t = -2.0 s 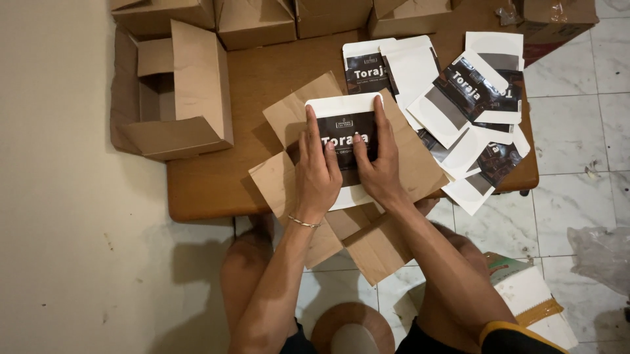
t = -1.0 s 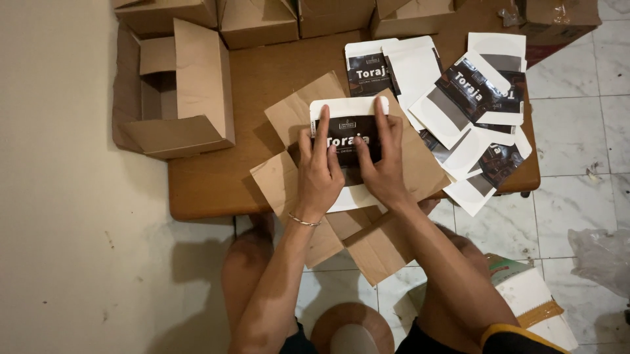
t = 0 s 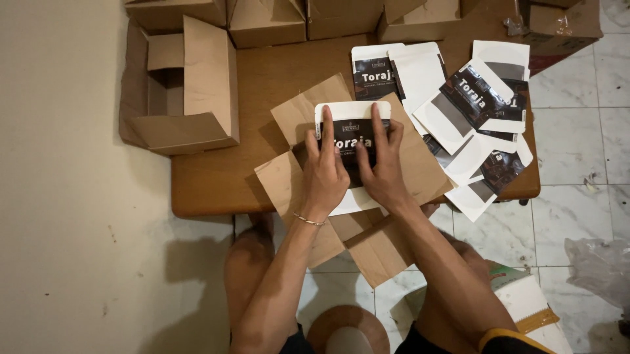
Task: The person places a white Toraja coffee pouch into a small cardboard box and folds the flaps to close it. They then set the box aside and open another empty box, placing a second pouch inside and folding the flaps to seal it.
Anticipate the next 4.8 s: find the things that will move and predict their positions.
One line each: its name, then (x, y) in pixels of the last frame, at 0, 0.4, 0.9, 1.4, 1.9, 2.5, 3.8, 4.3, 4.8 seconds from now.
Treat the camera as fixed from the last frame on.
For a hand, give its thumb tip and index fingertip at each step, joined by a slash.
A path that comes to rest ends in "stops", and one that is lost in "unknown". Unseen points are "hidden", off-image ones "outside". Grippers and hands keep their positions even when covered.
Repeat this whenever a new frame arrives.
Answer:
left hand: (335, 153)/(332, 109) (331, 153)/(332, 111) (334, 152)/(343, 113) (332, 152)/(340, 113) (335, 150)/(339, 113) (338, 150)/(350, 115) (335, 150)/(335, 112) (338, 149)/(332, 110) (348, 151)/(356, 123)
right hand: (358, 146)/(370, 108) (348, 151)/(356, 113) (346, 152)/(356, 115) (345, 152)/(359, 111) (346, 152)/(361, 111) (348, 150)/(358, 114) (353, 149)/(367, 110) (356, 148)/(371, 107) (358, 145)/(360, 114)

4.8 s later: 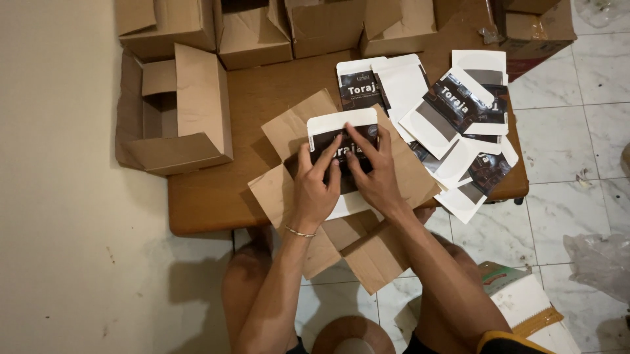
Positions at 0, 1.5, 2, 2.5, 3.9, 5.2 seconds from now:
white Toraja coffee pouch with dark label: (345, 163) (331, 163) (345, 164) (336, 163) (340, 149) (349, 161)
left hand: (336, 162)/(342, 135) (336, 159)/(318, 127) (324, 149)/(316, 138) (313, 148)/(318, 147) (321, 155)/(303, 126) (330, 165)/(312, 127)
right hand: (346, 156)/(346, 126) (342, 187)/(328, 139) (382, 140)/(372, 146) (366, 147)/(362, 130) (352, 152)/(372, 114) (352, 162)/(382, 119)

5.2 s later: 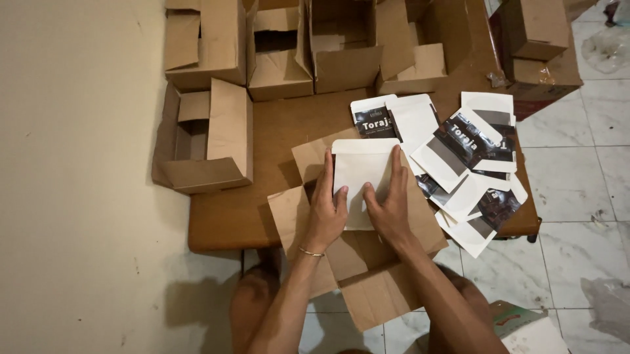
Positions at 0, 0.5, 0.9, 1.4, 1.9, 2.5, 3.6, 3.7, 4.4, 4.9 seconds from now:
left hand: (346, 186)/(331, 150) (346, 185)/(331, 150) (347, 186)/(329, 153) (346, 186)/(330, 153) (346, 184)/(330, 152) (344, 182)/(331, 151) (342, 179)/(330, 147) (343, 180)/(332, 148) (351, 189)/(347, 161) (348, 205)/(359, 179)
right hand: (367, 184)/(396, 145) (358, 185)/(398, 135) (357, 186)/(388, 140) (357, 186)/(389, 141) (357, 185)/(386, 140) (354, 183)/(390, 138) (352, 181)/(380, 139) (352, 181)/(386, 138) (354, 185)/(373, 143) (348, 198)/(366, 149)

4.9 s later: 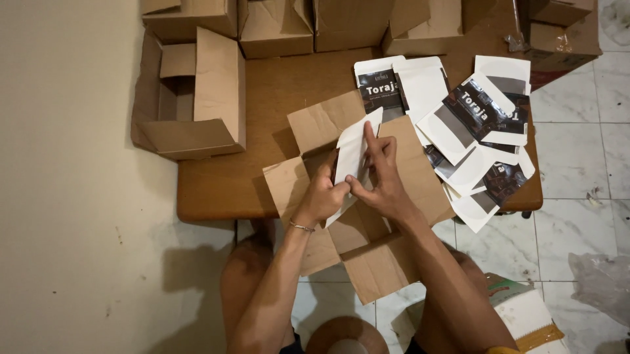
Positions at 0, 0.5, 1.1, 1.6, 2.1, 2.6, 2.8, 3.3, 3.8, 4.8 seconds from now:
white Toraja coffee pouch with dark label: (352, 163) (352, 163) (352, 165) (349, 171) (349, 174) (350, 175) (350, 173) (351, 168) (354, 175) (359, 174)
left hand: (347, 185)/(360, 157) (333, 162)/(349, 141) (332, 154)/(357, 142) (333, 154)/(359, 149) (336, 151)/(359, 144) (333, 153)/(350, 146) (333, 148)/(352, 142) (344, 153)/(347, 155) (361, 153)/(320, 124) (361, 158)/(356, 125)
right hand: (347, 176)/(370, 123) (342, 177)/(358, 128) (341, 177)/(355, 131) (339, 180)/(356, 133) (338, 180)/(355, 133) (339, 180)/(343, 141) (339, 176)/(351, 132) (360, 170)/(365, 154) (415, 149)/(369, 147) (403, 150)/(365, 154)

